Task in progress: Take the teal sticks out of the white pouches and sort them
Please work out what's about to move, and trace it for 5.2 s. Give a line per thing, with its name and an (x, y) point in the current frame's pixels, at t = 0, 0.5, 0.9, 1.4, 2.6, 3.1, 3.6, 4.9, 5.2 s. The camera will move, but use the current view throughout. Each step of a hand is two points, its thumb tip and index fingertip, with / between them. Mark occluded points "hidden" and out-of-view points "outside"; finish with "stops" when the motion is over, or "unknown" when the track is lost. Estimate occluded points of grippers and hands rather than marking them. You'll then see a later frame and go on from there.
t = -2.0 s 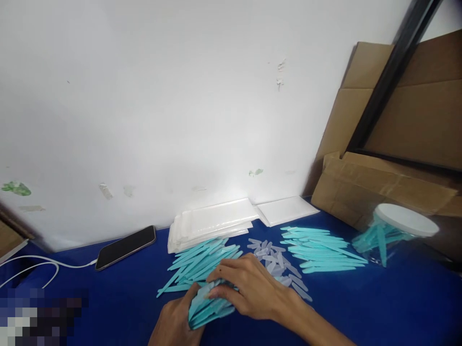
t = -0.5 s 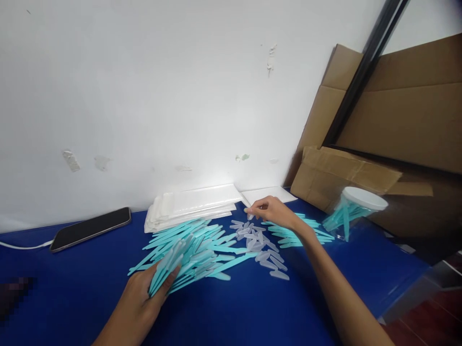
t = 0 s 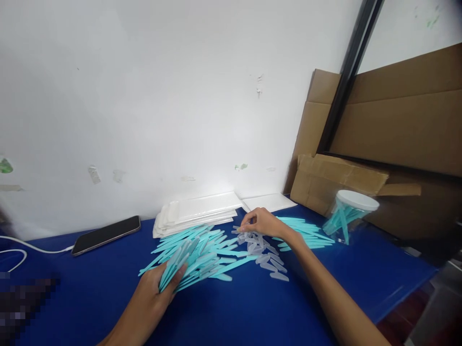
clear plastic cap: hidden hidden hidden hidden hidden (216, 233) (237, 230) hidden hidden
left hand: (189, 263)/(177, 288) (188, 263)/(177, 290) (189, 262)/(179, 290) (190, 264)/(180, 291) (187, 264)/(182, 286) (185, 260)/(179, 282) (185, 259)/(179, 279) (181, 267)/(187, 266) (181, 271)/(184, 275)
right hand: (238, 230)/(242, 231) (231, 218)/(231, 225) (206, 253)/(207, 259) (214, 239)/(211, 249) (203, 252)/(202, 254) (217, 230)/(217, 234) (235, 225)/(235, 228) (200, 256)/(199, 258) (198, 258)/(197, 260)

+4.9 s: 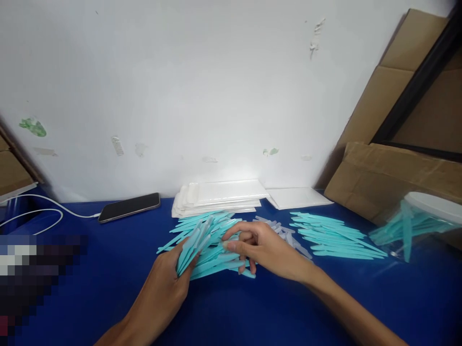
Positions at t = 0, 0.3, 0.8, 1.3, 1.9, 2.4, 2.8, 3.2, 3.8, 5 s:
bundle of teal sticks: (200, 249) (200, 249) (202, 251) (199, 247) (182, 232) (193, 243) (193, 242) (196, 246) stops
clear plastic cap: hidden hidden hidden (234, 234) (255, 219) hidden hidden hidden hidden hidden
clear plastic cap: hidden hidden hidden hidden hidden (224, 248) (237, 233) (267, 220) hidden hidden
left hand: (200, 253)/(206, 252) (200, 257)/(202, 261) (193, 258)/(202, 241) (189, 249)/(197, 236) (188, 231)/(181, 249) (196, 236)/(198, 249) (196, 237)/(198, 246) (198, 238)/(199, 251) (200, 244)/(201, 254) (202, 241)/(202, 253)
right hand: (225, 247)/(221, 247) (221, 248)/(218, 248) (222, 249)/(219, 248) (234, 236)/(231, 236) (254, 215)/(256, 227) (226, 246)/(220, 247) (238, 229)/(232, 231) (263, 212)/(272, 230) (266, 213)/(268, 221) (224, 260)/(216, 256)

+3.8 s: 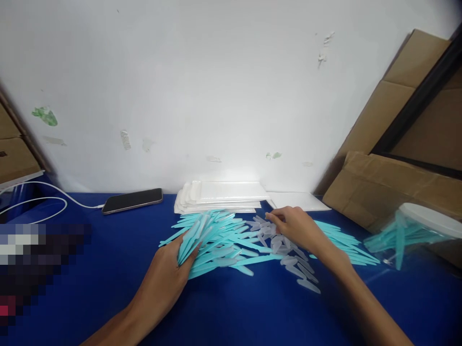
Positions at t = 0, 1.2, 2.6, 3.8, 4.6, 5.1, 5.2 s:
bundle of teal sticks: (201, 244) (202, 242) (200, 244) (227, 292) (226, 281) (212, 249) (210, 249)
clear plastic cap: hidden hidden hidden (232, 266) (265, 220) (286, 197) (265, 212)
left hand: (203, 239)/(202, 250) (205, 237)/(204, 248) (205, 240)/(206, 244) (231, 281)/(231, 298) (223, 280)/(227, 285) (213, 246)/(209, 251) (212, 241)/(206, 253)
right hand: (266, 215)/(267, 223) (226, 255)/(219, 251) (260, 218)/(261, 221) (225, 275)/(215, 265) (265, 217)/(258, 216) (287, 194)/(279, 196) (272, 206)/(263, 208)

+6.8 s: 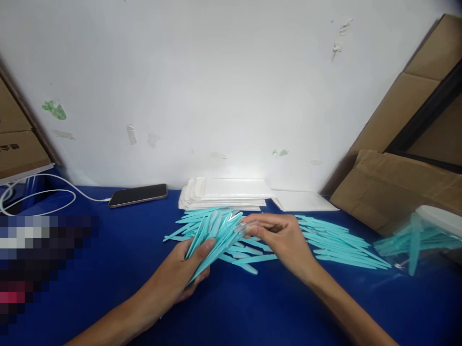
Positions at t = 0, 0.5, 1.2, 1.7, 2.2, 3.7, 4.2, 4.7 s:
bundle of teal sticks: (212, 241) (214, 245) (220, 255) (226, 277) (229, 274) (220, 250) hidden hidden
clear plastic cap: (247, 227) (267, 218) hidden hidden hidden hidden hidden hidden
teal stick: hidden hidden hidden hidden hidden (230, 256) (226, 260) (228, 271)
left hand: (220, 236)/(211, 258) (217, 239)/(208, 249) (222, 251)/(210, 248) (230, 273)/(230, 281) (229, 270)/(226, 289) (216, 242)/(210, 249) unknown
right hand: (246, 226)/(240, 222) (267, 212)/(265, 215) (267, 219)/(268, 219) (237, 258)/(224, 245) (239, 249)/(230, 245) (261, 232)/(254, 237) (254, 239)/(248, 240) (253, 235)/(250, 241)

